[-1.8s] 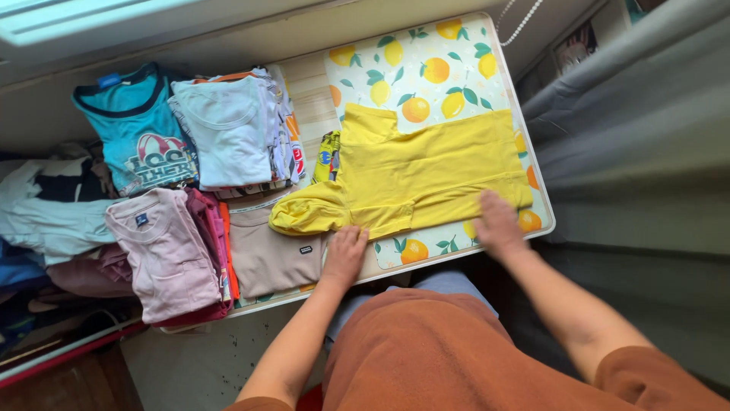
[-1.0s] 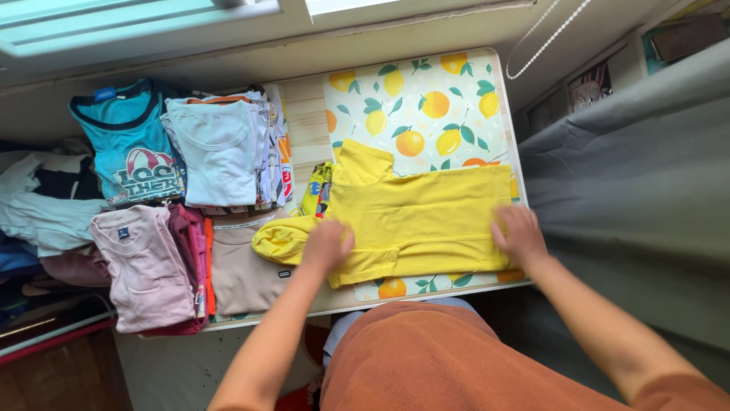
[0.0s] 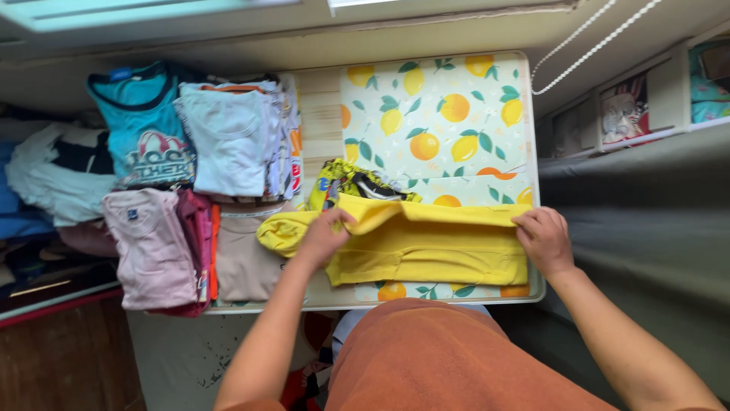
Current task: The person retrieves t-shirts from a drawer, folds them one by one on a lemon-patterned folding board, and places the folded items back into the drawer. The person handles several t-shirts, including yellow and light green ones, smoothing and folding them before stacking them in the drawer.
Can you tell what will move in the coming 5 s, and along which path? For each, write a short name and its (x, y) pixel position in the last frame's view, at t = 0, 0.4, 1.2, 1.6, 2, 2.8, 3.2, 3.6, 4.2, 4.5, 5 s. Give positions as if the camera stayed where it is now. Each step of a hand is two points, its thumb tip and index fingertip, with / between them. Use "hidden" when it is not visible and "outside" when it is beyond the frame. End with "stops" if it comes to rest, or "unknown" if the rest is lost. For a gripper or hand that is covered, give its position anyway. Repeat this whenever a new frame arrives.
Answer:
yellow hooded t-shirt: (422, 240) (420, 240) (410, 245) (392, 246) (391, 242) (412, 250) (417, 244) (421, 222) (426, 284) (393, 316) (394, 341)
left hand: (348, 228)/(350, 222) (362, 268)/(363, 261) (351, 231)/(346, 226) (345, 238)/(339, 217) (356, 248)/(348, 220) (332, 251)/(322, 248) (316, 229)/(318, 219) (321, 213)/(330, 207) (360, 276)/(355, 263) (399, 286)/(396, 274) (396, 302)/(391, 284)
right hand: (518, 229)/(515, 221) (505, 249)/(503, 234) (389, 235)/(392, 227) (377, 229)/(385, 209) (451, 233)/(473, 204) (339, 281)/(342, 251) (384, 249)/(391, 229) (329, 276)/(322, 248) (397, 322)/(390, 310) (432, 331)/(426, 318) (430, 348)/(441, 330)

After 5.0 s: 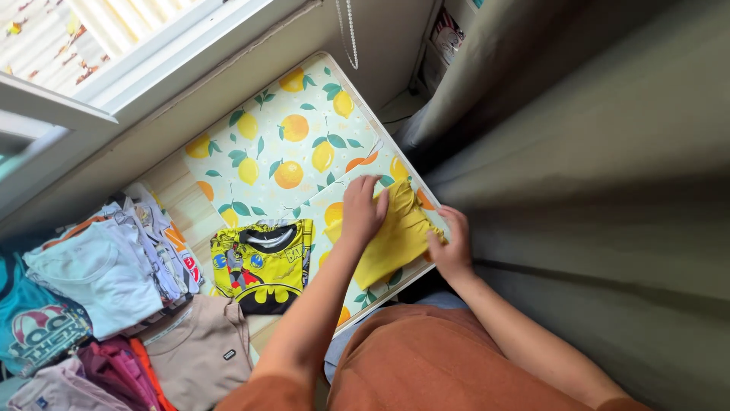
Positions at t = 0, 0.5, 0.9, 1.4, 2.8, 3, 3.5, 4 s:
yellow hooded t-shirt: (394, 232) (380, 203) (380, 199) (382, 182) (316, 245) (302, 295) outside outside
left hand: (388, 194)/(380, 178) (377, 219)/(351, 189) (375, 214)/(349, 184) (332, 206)/(322, 200) (294, 272)/(289, 263) (294, 325)/(290, 319) outside outside
right hand: (431, 232)/(439, 212) (395, 205)/(393, 167) (394, 202)/(392, 164) (424, 158)/(434, 146) (325, 209)/(331, 204) (302, 257)/(306, 253) outside outside

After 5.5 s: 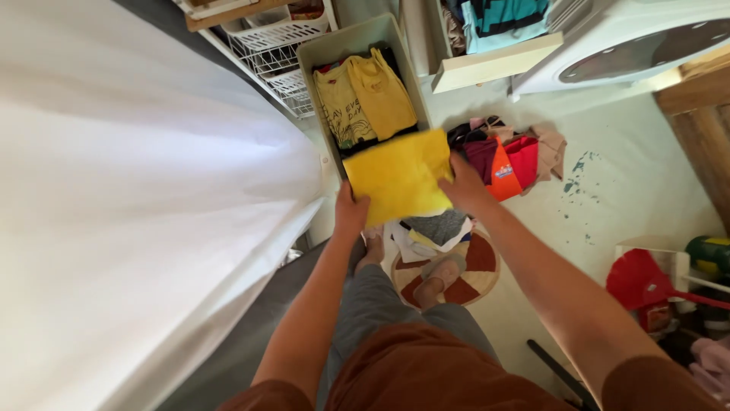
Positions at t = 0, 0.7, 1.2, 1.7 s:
yellow hooded t-shirt: (400, 176) (380, 150) (377, 159) (398, 162)
left hand: (365, 196)/(359, 186) (365, 169)/(348, 161) (373, 164)/(356, 164) (384, 210)/(384, 197)
right hand: (441, 180)/(442, 152) (412, 150)/(413, 133) (392, 172)/(394, 137) (440, 266)/(445, 251)

